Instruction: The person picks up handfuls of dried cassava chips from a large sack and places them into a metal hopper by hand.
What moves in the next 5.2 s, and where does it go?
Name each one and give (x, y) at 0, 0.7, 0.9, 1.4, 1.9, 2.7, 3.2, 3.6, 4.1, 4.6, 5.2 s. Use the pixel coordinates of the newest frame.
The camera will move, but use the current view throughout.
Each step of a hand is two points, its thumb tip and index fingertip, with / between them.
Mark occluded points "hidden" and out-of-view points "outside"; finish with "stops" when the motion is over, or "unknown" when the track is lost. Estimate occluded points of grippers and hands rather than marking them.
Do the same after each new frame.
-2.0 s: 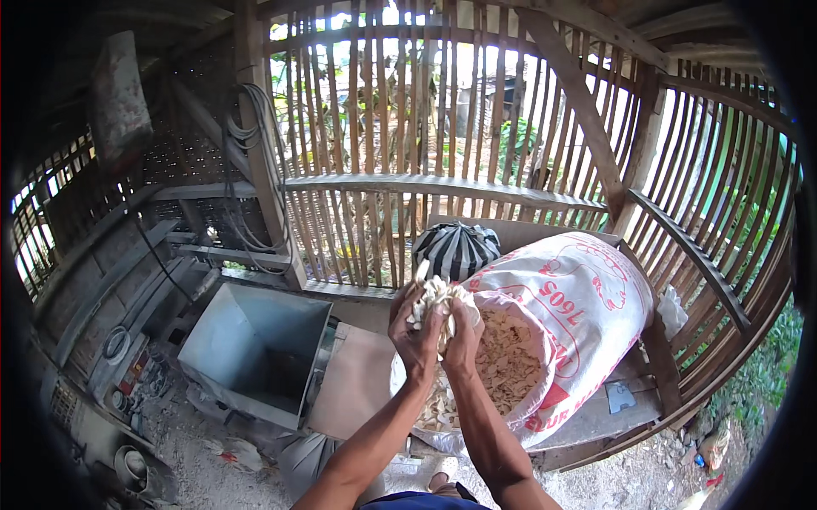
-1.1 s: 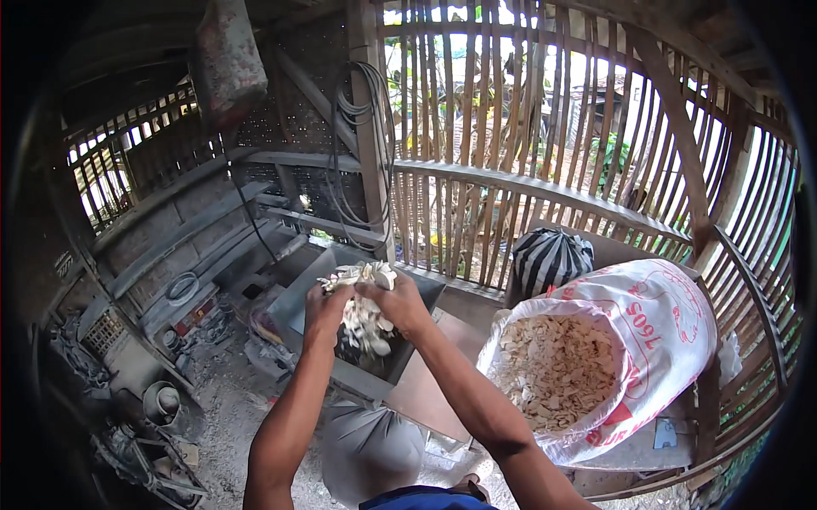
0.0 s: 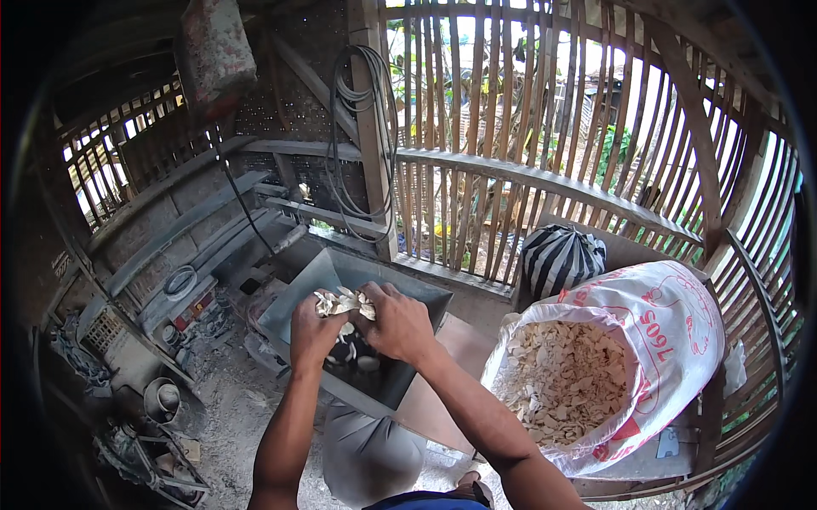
handful of dried cassava chips: (343, 305) (322, 305) (329, 308) hidden hidden hidden hidden hidden hidden hidden hidden
handful of dried cassava chips: hidden hidden hidden hidden hidden (532, 379) (564, 356) (565, 298) (375, 280) (361, 292) (355, 279)
left hand: (345, 308)/(338, 306) (331, 308)/(324, 302) (332, 312)/(329, 303) (331, 311)/(326, 286) (513, 404)/(505, 380) (521, 361)/(511, 357) (561, 356)/(558, 341) (560, 301)/(559, 283) (361, 256)/(355, 243) (342, 266)/(340, 263) (341, 268)/(333, 266)
right hand: (364, 320)/(365, 297) (361, 320)/(358, 295) (365, 329)/(358, 303) (549, 342)/(549, 338) (533, 304)/(547, 295) (522, 357)/(528, 352) (567, 350)/(563, 345) (568, 293)/(564, 285) (374, 249)/(368, 247) (355, 272)/(358, 268) (351, 275)/(357, 271)

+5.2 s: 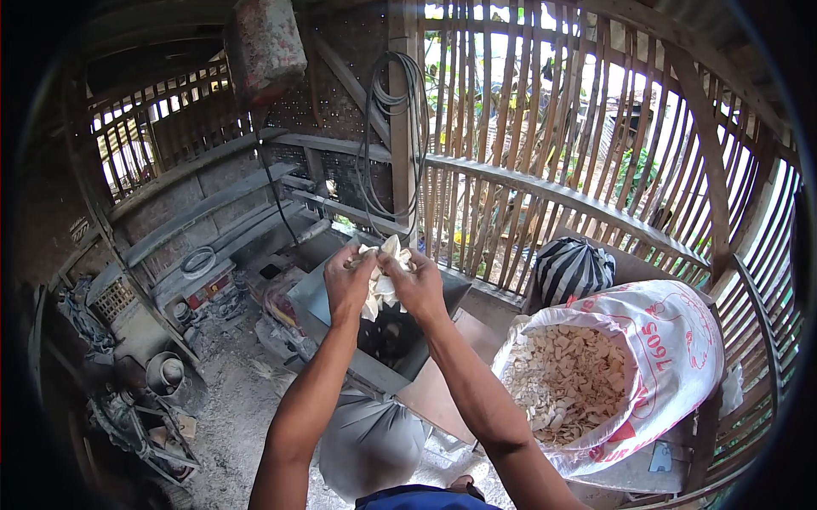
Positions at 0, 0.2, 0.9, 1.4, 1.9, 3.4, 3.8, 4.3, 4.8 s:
handful of dried cassava chips: (383, 265) (381, 264) (374, 262) (371, 269) (367, 275) hidden hidden hidden hidden
left hand: (371, 253)/(363, 252) (370, 253)/(363, 250) (366, 261)/(360, 256) (363, 259)/(360, 258) (360, 252)/(355, 263) (516, 446)/(514, 389) (507, 439)/(503, 380) (517, 420)/(505, 366) (528, 372)/(509, 356)
right hand: (380, 260)/(385, 258) (381, 261)/(387, 259) (381, 268)/(394, 255) (386, 272)/(392, 255) (392, 283)/(384, 266) (536, 436)/(564, 390) (523, 439)/(563, 396) (508, 430)/(561, 393) (507, 402)/(562, 383)

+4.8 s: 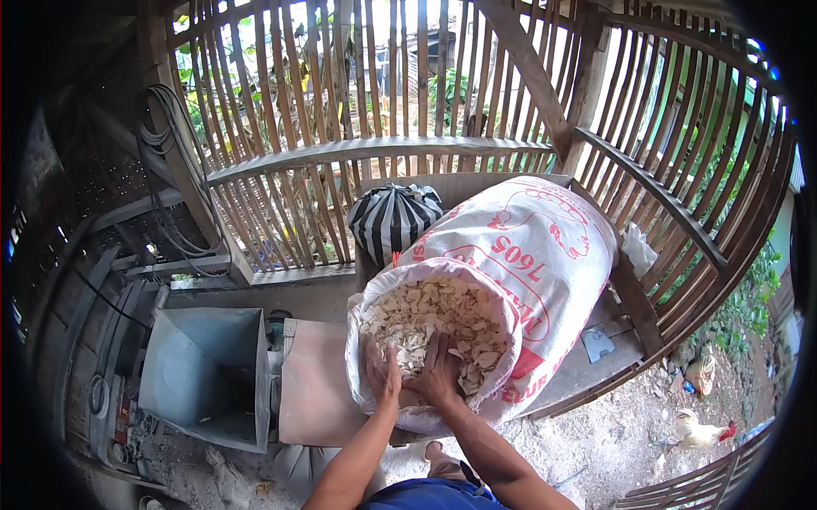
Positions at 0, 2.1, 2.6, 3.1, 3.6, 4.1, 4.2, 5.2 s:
handful of dried cassava chips: (410, 357) (209, 344) (202, 343) (193, 352) (194, 352) (183, 361) stops
left hand: (394, 346)/(369, 337) (169, 324)/(185, 327) (188, 336)/(190, 335) (189, 357)/(187, 348) (192, 362)/(188, 350) (180, 359)/(177, 350) (177, 365)/(175, 355) (184, 363)/(181, 359)
right hand: (396, 381)/(439, 335) (190, 319)/(195, 311) (194, 343)/(195, 327) (201, 365)/(206, 335) (205, 363)/(205, 340) (208, 363)/(202, 349) (202, 366)/(200, 353) (202, 371)/(202, 361)

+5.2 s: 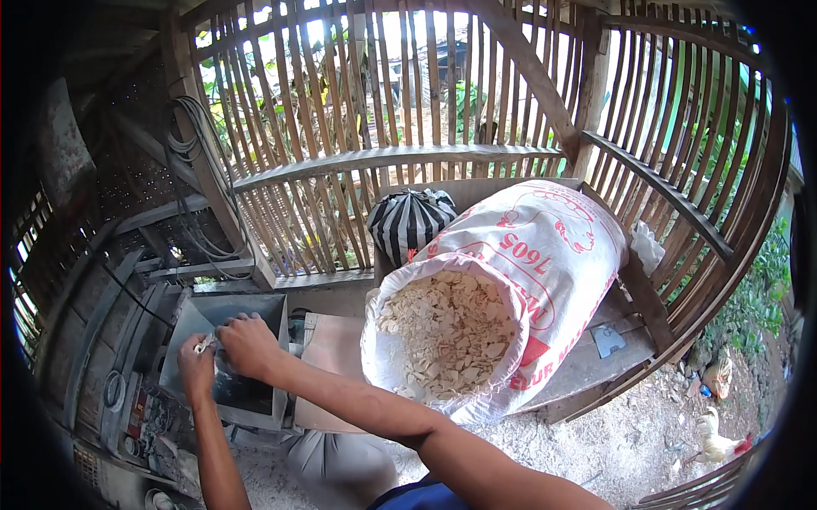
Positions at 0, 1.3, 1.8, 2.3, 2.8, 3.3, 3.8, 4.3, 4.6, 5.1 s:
handful of dried cassava chips: hidden hidden hidden (420, 350) (431, 318) (432, 311) (313, 266) (229, 332) (234, 328) (225, 340)
left hand: (209, 346)/(207, 343) (430, 350)/(400, 342) (395, 340)/(385, 337) (399, 338)/(391, 331) (421, 323)/(416, 313) (427, 316)/(417, 304) (306, 276)/(291, 260) (202, 325)/(200, 320) (222, 337)/(220, 327) (232, 352)/(219, 334)
right hand: (227, 352)/(228, 343) (454, 309)/(486, 274) (396, 336)/(415, 305) (401, 332)/(423, 313) (430, 312)/(434, 304) (435, 303)/(437, 294) (314, 253)/(320, 238) (209, 315)/(215, 309) (222, 327)/(229, 304) (229, 347)/(228, 314)

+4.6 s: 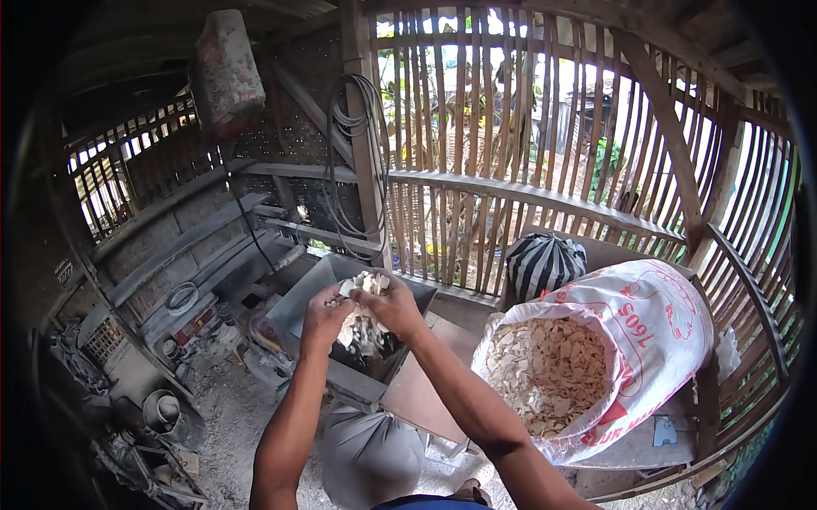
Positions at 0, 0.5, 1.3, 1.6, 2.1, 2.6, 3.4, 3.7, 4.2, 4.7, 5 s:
handful of dried cassava chips: (360, 300) (349, 307) (349, 306) (345, 308) (343, 309) (341, 305) hidden hidden hidden hidden hidden
left hand: (345, 303)/(344, 294) (351, 320)/(344, 300) (343, 317)/(334, 316) (336, 318)/(329, 315) (330, 317)/(327, 315) (331, 310)/(330, 314) (329, 300)/(329, 295) (318, 305)/(322, 297) (495, 364)/(485, 352) (499, 351)/(477, 348) (512, 351)/(500, 343)
right hand: (350, 295)/(361, 277) (354, 314)/(363, 286) (356, 314)/(362, 292) (358, 316)/(359, 294) (362, 320)/(362, 300) (358, 313)/(364, 301) (434, 287)/(435, 288) (515, 345)/(519, 342) (509, 324)/(512, 320) (499, 345)/(506, 342) (518, 345)/(515, 348)

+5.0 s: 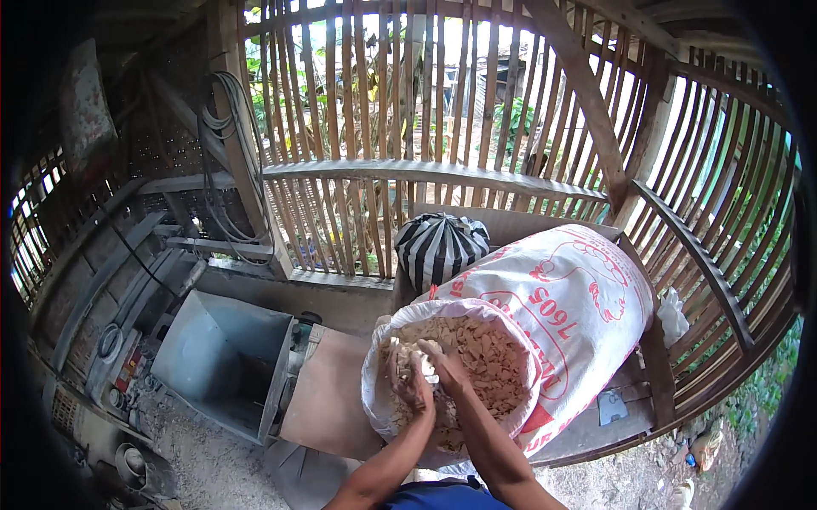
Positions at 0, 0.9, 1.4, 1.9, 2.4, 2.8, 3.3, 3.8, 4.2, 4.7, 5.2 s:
handful of dried cassava chips: (416, 363) (284, 280) (226, 340) (213, 347) (213, 352) (208, 352) (210, 356) (206, 357) (210, 362) (210, 364) hidden
left hand: (412, 355)/(398, 347) (288, 274)/(265, 257) (211, 318)/(203, 312) (215, 347)/(204, 332) (213, 350)/(201, 336) (211, 358)/(197, 339) (212, 353)/(203, 348) (212, 359)/(206, 348) (212, 350)/(206, 346) (210, 346)/(210, 356) (191, 354)/(188, 340)
right hand: (420, 346)/(420, 346) (312, 267)/(301, 258) (222, 313)/(227, 315) (225, 348)/(221, 328) (223, 350)/(218, 328) (228, 353)/(219, 331) (231, 354)/(219, 335) (233, 351)/(221, 337) (234, 352)/(223, 338) (241, 355)/(225, 343) (357, 377)/(361, 356)

